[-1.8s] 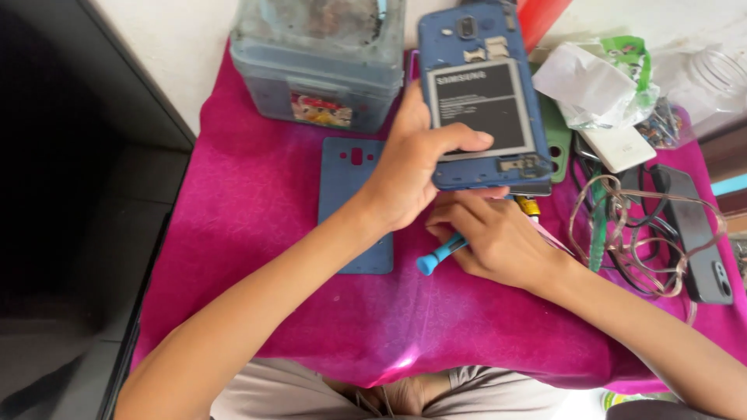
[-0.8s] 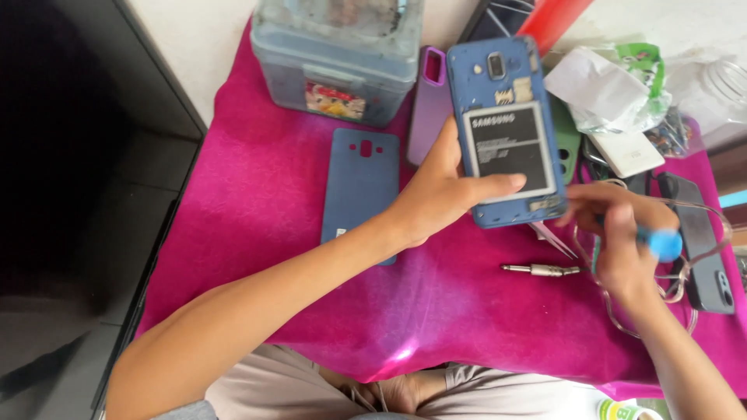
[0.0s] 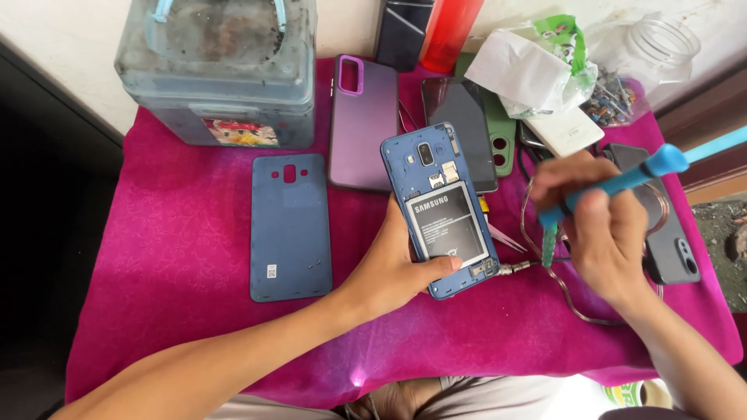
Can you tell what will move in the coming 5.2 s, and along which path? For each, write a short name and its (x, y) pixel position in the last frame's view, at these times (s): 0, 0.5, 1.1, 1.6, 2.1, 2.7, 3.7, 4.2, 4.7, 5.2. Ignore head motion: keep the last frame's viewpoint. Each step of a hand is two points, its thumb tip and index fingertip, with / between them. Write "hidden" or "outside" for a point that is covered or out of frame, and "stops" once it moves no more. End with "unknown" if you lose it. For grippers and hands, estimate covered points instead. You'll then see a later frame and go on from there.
blue Samsung phone with exposed battery: (440, 210) (431, 207) (415, 197) stops
blue screwdriver: (598, 194) (588, 220) (538, 277) (534, 282) (531, 300) (525, 303) (529, 294) stops
left hand: (459, 262)/(432, 187) (444, 259)/(424, 187) (437, 244)/(413, 176) stops
right hand: (595, 196)/(544, 182) (629, 222)/(589, 209) (489, 287)/(500, 266) (482, 291)/(496, 273) (476, 302)/(488, 286) (513, 315)/(476, 299) (511, 321)/(503, 271) (499, 314)/(489, 260) (519, 309)/(510, 269) (502, 317)/(502, 284)

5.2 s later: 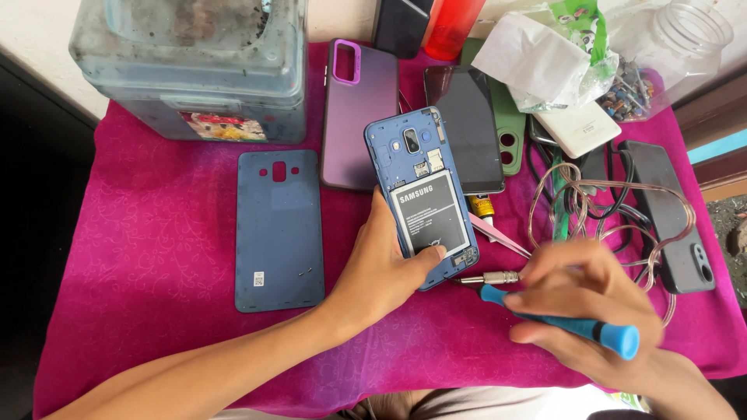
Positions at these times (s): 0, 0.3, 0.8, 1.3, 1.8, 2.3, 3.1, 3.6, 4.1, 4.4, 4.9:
blue screwdriver: (546, 314) (548, 306) (552, 301) (558, 300) (575, 294) (559, 302) (548, 314) (545, 319) (553, 305) (551, 313) (549, 314)
left hand: (442, 249)/(422, 180) (443, 249)/(421, 178) (443, 248)/(424, 175) (448, 271)/(417, 177) (447, 270)/(420, 177) stops
right hand: (515, 335)/(516, 299) (531, 321)/(542, 258) (525, 323)/(566, 230) (521, 315)/(515, 280) (544, 305)/(544, 284) (525, 315)/(528, 292) (533, 326)/(506, 316) (528, 327)/(510, 325) (515, 318)/(504, 291) (531, 322)/(511, 314) (520, 328)/(528, 257)

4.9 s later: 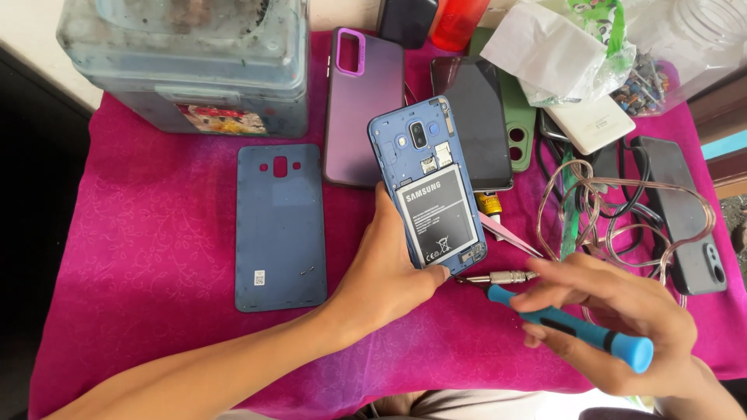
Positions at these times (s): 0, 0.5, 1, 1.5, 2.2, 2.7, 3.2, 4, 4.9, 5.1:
blue screwdriver: (557, 320) (561, 297) (557, 299) (565, 280) (566, 307) (561, 312) (570, 291) (571, 277) (523, 274) (482, 273)
right hand: (526, 333)/(535, 260) (530, 317)/(545, 243) (541, 316)/(562, 254) (557, 296)/(566, 249) (523, 325)/(527, 284) (522, 328)/(514, 285) (531, 314)/(530, 264) (534, 295)/(555, 229) (468, 312)/(490, 283) (452, 288)/(464, 267)

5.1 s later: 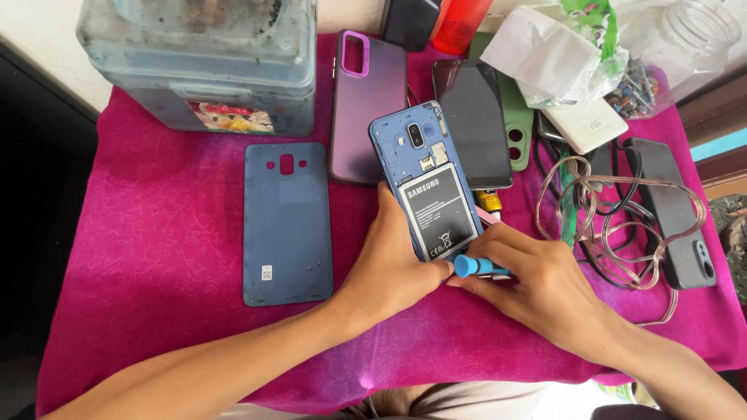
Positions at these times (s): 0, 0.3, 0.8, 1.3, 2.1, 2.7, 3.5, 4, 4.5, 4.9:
blue screwdriver: (486, 267) (473, 262) (562, 292) (581, 272) (575, 284) (575, 280) (571, 293) (572, 291) stops
right hand: (456, 282)/(468, 261) (461, 277)/(457, 261) (533, 286)/(506, 270) (571, 280)/(549, 267) (561, 295)/(541, 278) (563, 288)/(541, 272) (540, 311)/(535, 271) (533, 310)/(555, 247) (542, 304)/(547, 254) (544, 302)/(555, 277)

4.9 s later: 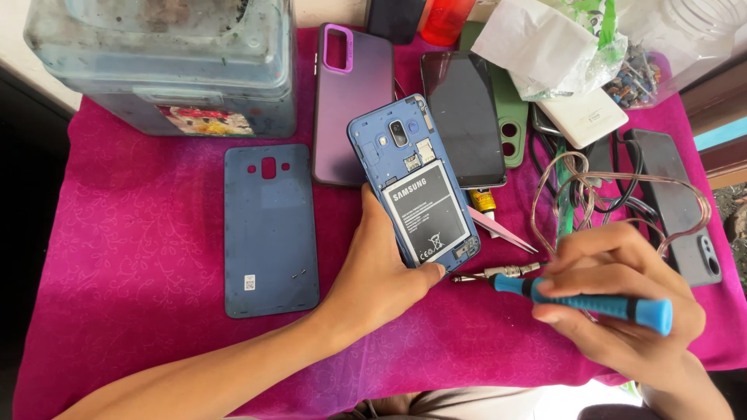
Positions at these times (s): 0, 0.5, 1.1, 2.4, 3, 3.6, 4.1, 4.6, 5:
blue Samsung phone with exposed battery: (414, 188) (415, 188) (413, 193) (431, 182) (410, 171) (415, 186) (416, 182) stops
blue screwdriver: (570, 296) (611, 278) (477, 266) (300, 260) (334, 244) (621, 205) (576, 288) (554, 301) (547, 310)
left hand: (438, 267)/(409, 187) (440, 268)/(413, 189) (435, 266)/(408, 198) (442, 253)/(442, 234) (456, 238)/(456, 239) (438, 226)/(416, 172) (437, 226)/(421, 179) (433, 224)/(420, 178) (437, 224)/(427, 173)
right hand: (536, 311)/(547, 284) (593, 290)/(625, 246) (448, 284)/(445, 265) (310, 274)/(306, 246) (336, 272)/(308, 242) (563, 221)/(605, 197) (517, 289)/(552, 281) (498, 301)/(530, 287) (488, 314)/(522, 291)

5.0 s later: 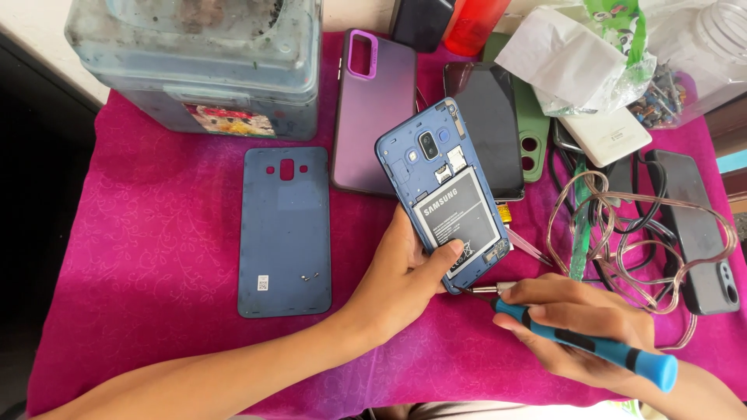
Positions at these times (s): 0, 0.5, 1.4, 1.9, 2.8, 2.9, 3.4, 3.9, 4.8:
blue Samsung phone with exposed battery: (442, 196) (442, 196) (449, 197) (440, 192) (427, 172) stops
blue screwdriver: (568, 335) (568, 353) (567, 361) (571, 339) (543, 298) (524, 294) (555, 301) (515, 301) (538, 306)
left hand: (459, 240)/(450, 187) (458, 240)/(452, 187) (462, 244)/(459, 198) (457, 240)/(449, 195) (449, 226)/(429, 175) stops
right hand: (505, 334)/(544, 314) (542, 355)/(527, 343) (556, 356)/(524, 351) (589, 394)/(525, 328) (532, 324)/(523, 278) (588, 314)/(520, 275) (526, 309)/(549, 295) (513, 312)/(532, 273) (559, 312)/(533, 301)

